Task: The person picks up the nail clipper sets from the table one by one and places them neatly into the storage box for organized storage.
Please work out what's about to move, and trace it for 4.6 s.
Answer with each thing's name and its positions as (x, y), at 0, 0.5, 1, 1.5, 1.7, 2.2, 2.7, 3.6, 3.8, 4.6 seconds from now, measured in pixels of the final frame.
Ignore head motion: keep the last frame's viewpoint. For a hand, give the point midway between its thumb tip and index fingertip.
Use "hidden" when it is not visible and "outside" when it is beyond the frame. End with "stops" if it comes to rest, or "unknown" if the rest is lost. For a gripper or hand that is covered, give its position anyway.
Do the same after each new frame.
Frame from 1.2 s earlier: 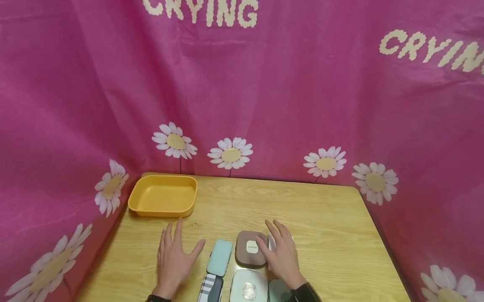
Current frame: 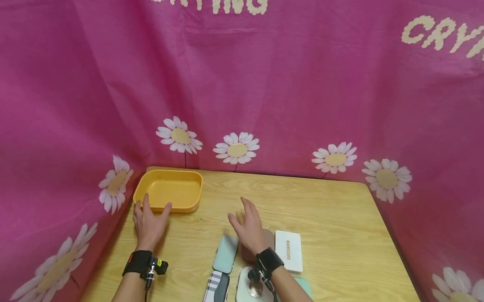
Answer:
yellow storage box: (169, 190) (169, 190) (169, 190) (169, 190) (169, 189) (171, 189) (177, 191) (194, 193) (199, 193) (216, 192)
left hand: (165, 196) (155, 192) (149, 192) (143, 194) (144, 194) (149, 195) (155, 198) (173, 199) (177, 199) (195, 198)
right hand: (239, 203) (223, 196) (205, 192) (200, 194) (200, 194) (206, 193) (211, 194) (228, 195) (233, 195) (250, 195)

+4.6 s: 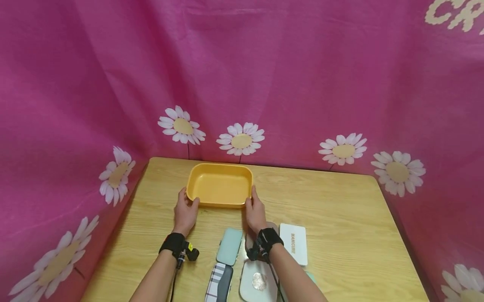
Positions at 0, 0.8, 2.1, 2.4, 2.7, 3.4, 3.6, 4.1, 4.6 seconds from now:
yellow storage box: (219, 185) (237, 183) (250, 179) stops
left hand: (198, 190) (214, 188) (224, 185) (234, 193) (236, 202) (162, 155) (235, 142) (265, 217) (262, 247)
right hand: (254, 188) (269, 188) (297, 183) (296, 188) (292, 194) (282, 202) (275, 211) (262, 235) (264, 251)

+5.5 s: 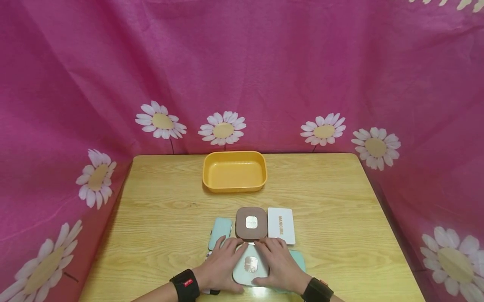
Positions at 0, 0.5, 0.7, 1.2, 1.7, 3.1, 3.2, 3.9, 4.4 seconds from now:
white square manicure case with gold label: (250, 264) (251, 264) (252, 263) (253, 256) (254, 242) (266, 197) (266, 196) (259, 184) (256, 178)
left hand: (250, 261) (251, 259) (252, 258) (254, 251) (253, 237) (213, 176) stops
right hand: (256, 257) (256, 262) (255, 261) (253, 253) (254, 239) (267, 198) (267, 196) (261, 184) (258, 180)

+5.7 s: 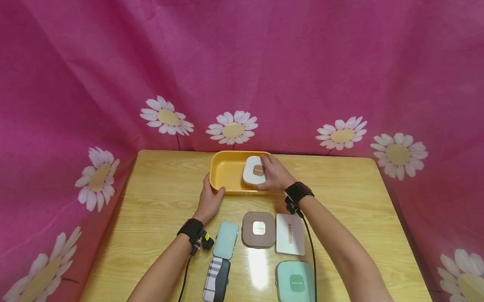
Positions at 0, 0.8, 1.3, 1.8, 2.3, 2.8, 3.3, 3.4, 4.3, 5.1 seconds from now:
left hand: (221, 177) (219, 178) (219, 179) (218, 179) (217, 180) (222, 184) (226, 187) (228, 191) (255, 225) (255, 225)
right hand: (259, 172) (257, 178) (261, 181) (261, 182) (260, 171) (261, 189) (266, 212) (266, 216) (265, 227) (264, 227)

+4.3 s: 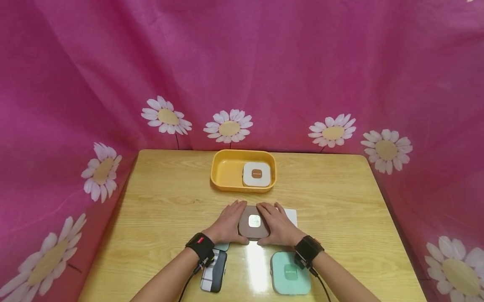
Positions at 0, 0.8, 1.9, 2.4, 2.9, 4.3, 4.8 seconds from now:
brown square manicure case: (254, 221) (254, 221) (251, 212) (248, 206) (252, 191) (247, 174) (241, 170)
left hand: (251, 218) (251, 218) (247, 210) (246, 203) (239, 189) (217, 173) (217, 173)
right hand: (260, 220) (259, 221) (256, 212) (254, 204) (256, 191) (252, 174) (246, 169)

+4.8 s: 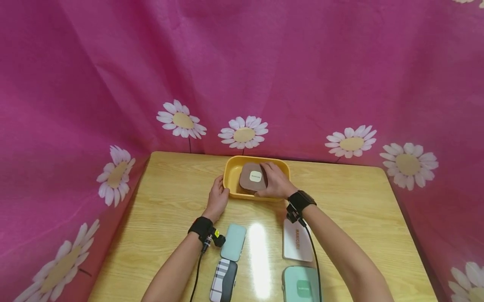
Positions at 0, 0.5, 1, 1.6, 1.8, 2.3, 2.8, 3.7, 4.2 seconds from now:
brown square manicure case: (255, 177) (249, 174) (242, 176) stops
left hand: (229, 179) (229, 179) (229, 178) (229, 179) (229, 179) (229, 178) (229, 178) (230, 183) (233, 213)
right hand: (260, 177) (254, 174) (247, 175) (245, 177) (245, 177) (246, 177) (246, 175) (249, 187) (242, 218)

